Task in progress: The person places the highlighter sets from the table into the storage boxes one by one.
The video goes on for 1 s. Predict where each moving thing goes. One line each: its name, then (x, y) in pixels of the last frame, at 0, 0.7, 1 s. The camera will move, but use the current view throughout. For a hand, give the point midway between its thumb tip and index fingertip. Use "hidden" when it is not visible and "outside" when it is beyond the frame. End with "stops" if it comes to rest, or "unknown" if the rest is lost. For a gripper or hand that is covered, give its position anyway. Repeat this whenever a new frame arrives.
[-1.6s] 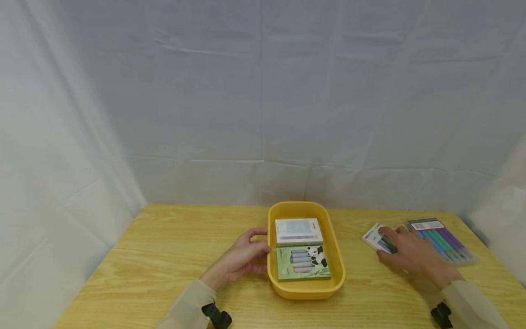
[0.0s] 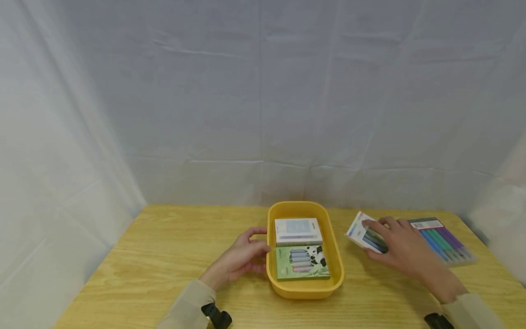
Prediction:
white box of rainbow highlighters: (369, 235) (361, 235) (357, 236)
right hand: (353, 235) (345, 235) (340, 236)

